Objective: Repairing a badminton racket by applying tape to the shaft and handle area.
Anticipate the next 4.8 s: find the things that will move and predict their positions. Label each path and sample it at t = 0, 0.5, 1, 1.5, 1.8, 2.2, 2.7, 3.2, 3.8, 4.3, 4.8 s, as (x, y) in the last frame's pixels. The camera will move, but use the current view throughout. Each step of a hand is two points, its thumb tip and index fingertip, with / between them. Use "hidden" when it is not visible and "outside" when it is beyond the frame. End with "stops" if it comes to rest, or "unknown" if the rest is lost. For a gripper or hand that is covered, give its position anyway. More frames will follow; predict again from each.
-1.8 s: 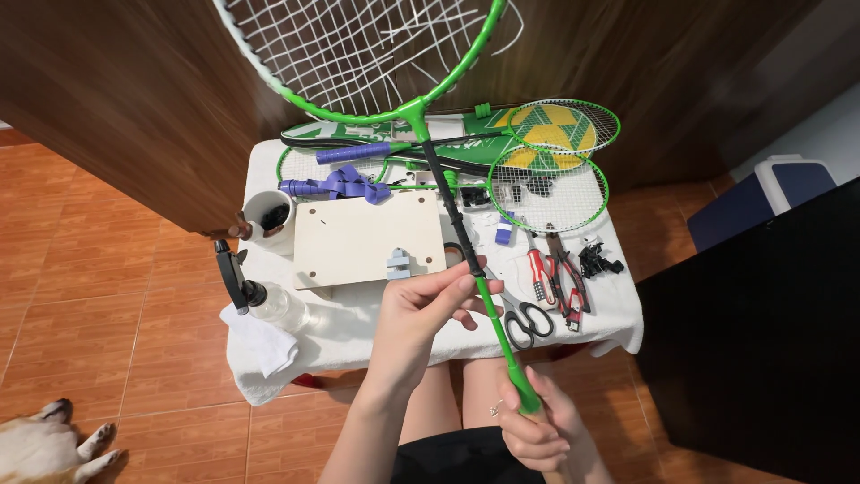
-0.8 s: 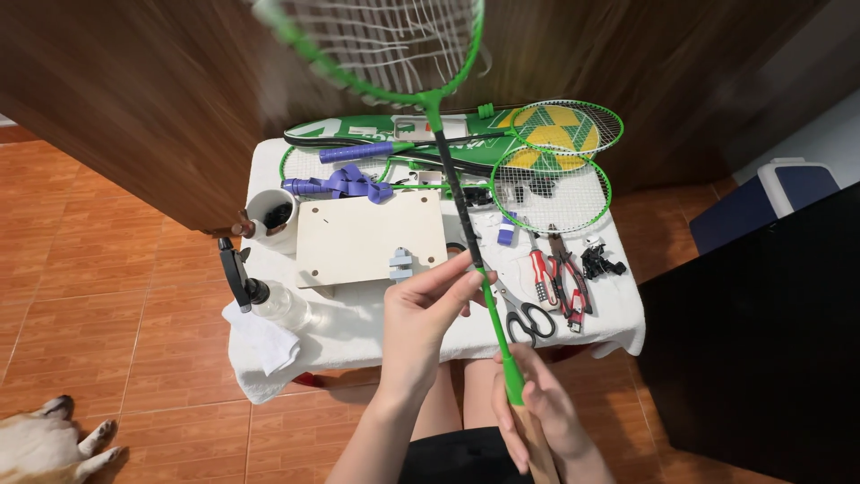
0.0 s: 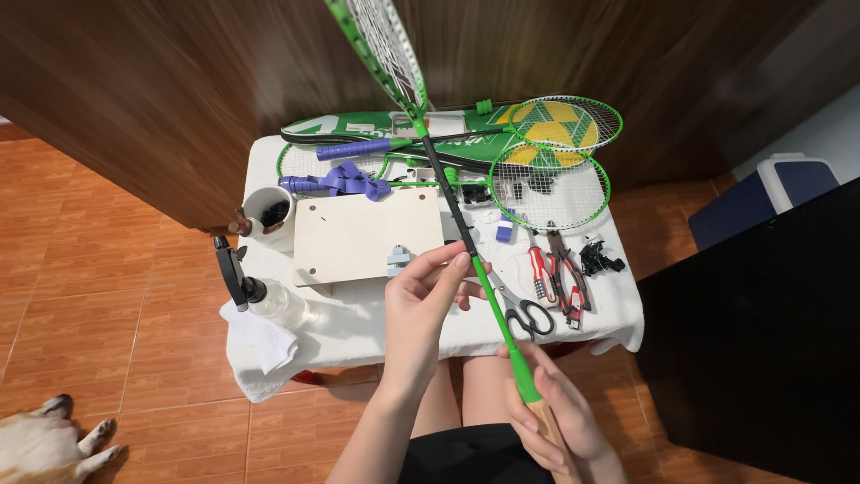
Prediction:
green and white badminton racket with broken strings and wooden handle: (449, 195) (456, 195) (450, 200) (442, 202) (449, 201) (457, 198) (458, 207) (463, 200) (480, 220) (490, 228) (481, 240)
left hand: (462, 262)/(469, 245) (468, 269)/(475, 255) (465, 270)/(465, 254) (460, 259)/(463, 255) (460, 259)/(463, 255) (469, 258)/(470, 247) (469, 262)/(467, 257) (463, 261)/(470, 234) (484, 297)/(501, 285) (494, 314)/(485, 298) (493, 321)/(482, 311)
right hand: (547, 362)/(499, 351) (545, 365)/(499, 351) (521, 377)/(500, 350) (500, 368)/(504, 334) (499, 363)/(507, 331) (502, 356)/(515, 325) (498, 361)/(512, 330) (492, 359)/(510, 325) (513, 272)/(510, 245) (498, 272)/(489, 259) (491, 282)/(486, 279)

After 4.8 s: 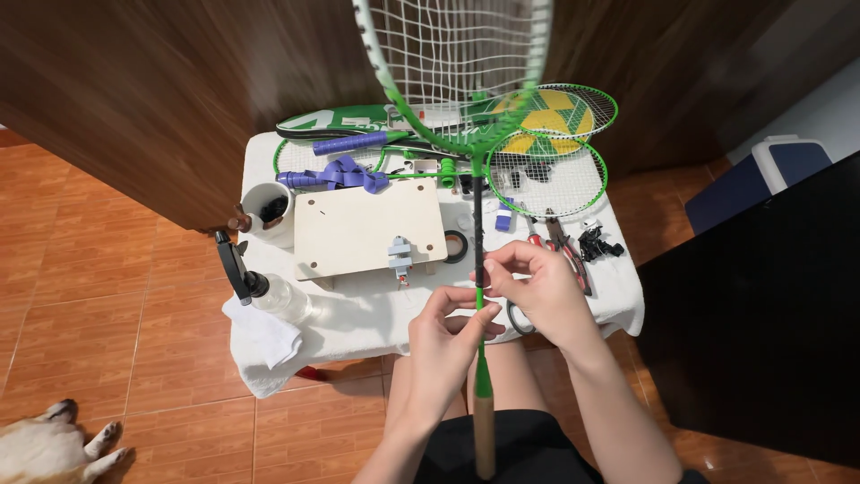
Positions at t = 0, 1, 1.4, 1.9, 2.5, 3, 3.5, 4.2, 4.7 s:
green and white badminton racket with broken strings and wooden handle: (478, 229) (440, 231) (452, 228) (480, 228) (466, 228) (481, 234) (465, 228) (475, 234) (471, 234)
left hand: (493, 307)/(481, 299) (466, 293)/(475, 288) (476, 298)/(483, 289) (484, 301)/(482, 292) (475, 300)/(484, 292) (482, 303)/(483, 298) (471, 295)/(493, 290) (479, 299)/(487, 290) (475, 301)/(488, 292)
right hand: (489, 269)/(484, 267) (509, 253)/(497, 247) (474, 264)/(470, 251) (488, 266)/(483, 267) (491, 273)/(481, 268) (490, 276)/(488, 279) (492, 269)/(487, 267) (486, 276)/(488, 276) (491, 278)/(489, 278)

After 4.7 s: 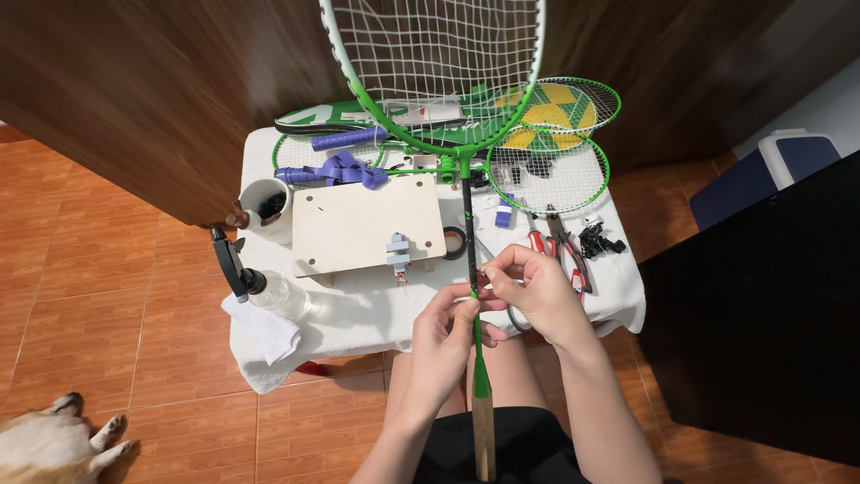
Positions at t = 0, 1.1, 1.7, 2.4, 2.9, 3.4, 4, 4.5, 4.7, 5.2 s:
green and white badminton racket with broken strings and wooden handle: (469, 231) (484, 229) (456, 223) (422, 223) (436, 206) (455, 191) (449, 171) (455, 160) (457, 165) (460, 167)
left hand: (472, 299)/(486, 290) (476, 296)/(496, 289) (459, 285)/(488, 297) (433, 288)/(453, 303) (442, 275)/(464, 277) (466, 264)/(484, 270) (457, 243)/(476, 242) (464, 233)/(475, 224) (459, 227)/(471, 213) (474, 243)/(476, 231)
right hand: (489, 276)/(488, 275) (491, 273)/(488, 272) (502, 267)/(491, 267) (593, 217)/(587, 206) (618, 228)/(614, 212) (608, 231)/(608, 220) (566, 250)/(561, 238) (515, 332)/(473, 318) (540, 328)/(479, 332) (531, 339)/(481, 326)

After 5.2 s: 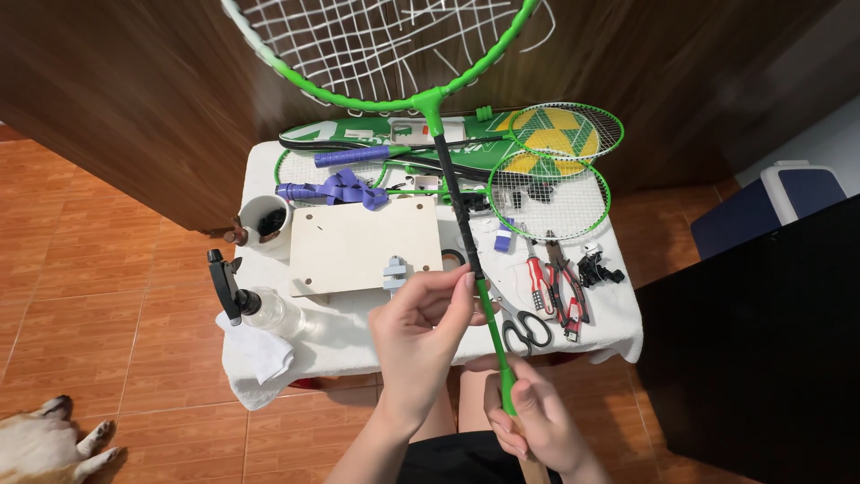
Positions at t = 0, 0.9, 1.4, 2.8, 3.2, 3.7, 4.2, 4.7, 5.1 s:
green and white badminton racket with broken strings and wooden handle: (458, 204) (468, 208) (459, 206) (473, 207) (485, 213) (484, 220) stops
left hand: (469, 285)/(472, 273) (469, 295)/(470, 280) (471, 287)/(469, 271) (483, 287)/(473, 277) (498, 295)/(474, 282) (501, 302)/(480, 289) (495, 312)/(510, 302) stops
right hand: (524, 381)/(474, 362) (533, 388)/(471, 380) (524, 381)/(475, 362) (511, 358)/(486, 355) (515, 360)/(491, 365) (514, 368)/(488, 373) (552, 302)/(543, 289) (497, 297)/(495, 278) (489, 292)/(501, 289)

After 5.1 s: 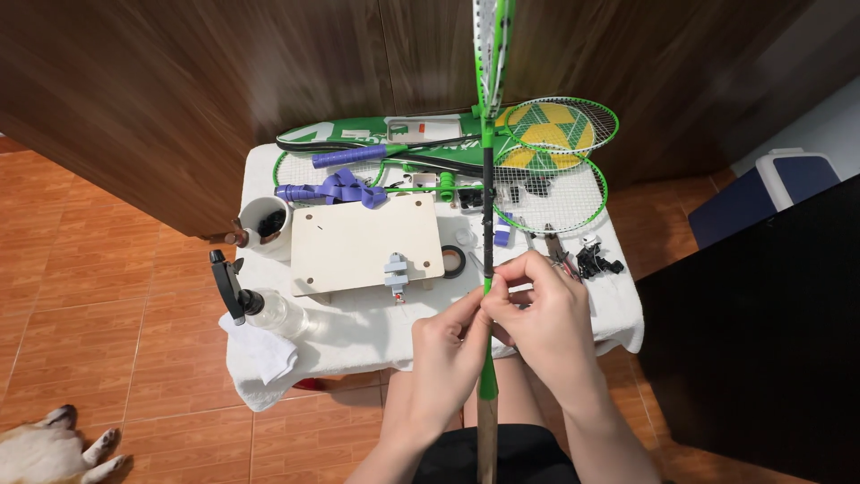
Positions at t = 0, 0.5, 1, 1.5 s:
right hand: (490, 283)/(501, 279) (491, 283)/(503, 281) (483, 289)/(482, 266) (479, 286)/(491, 271)

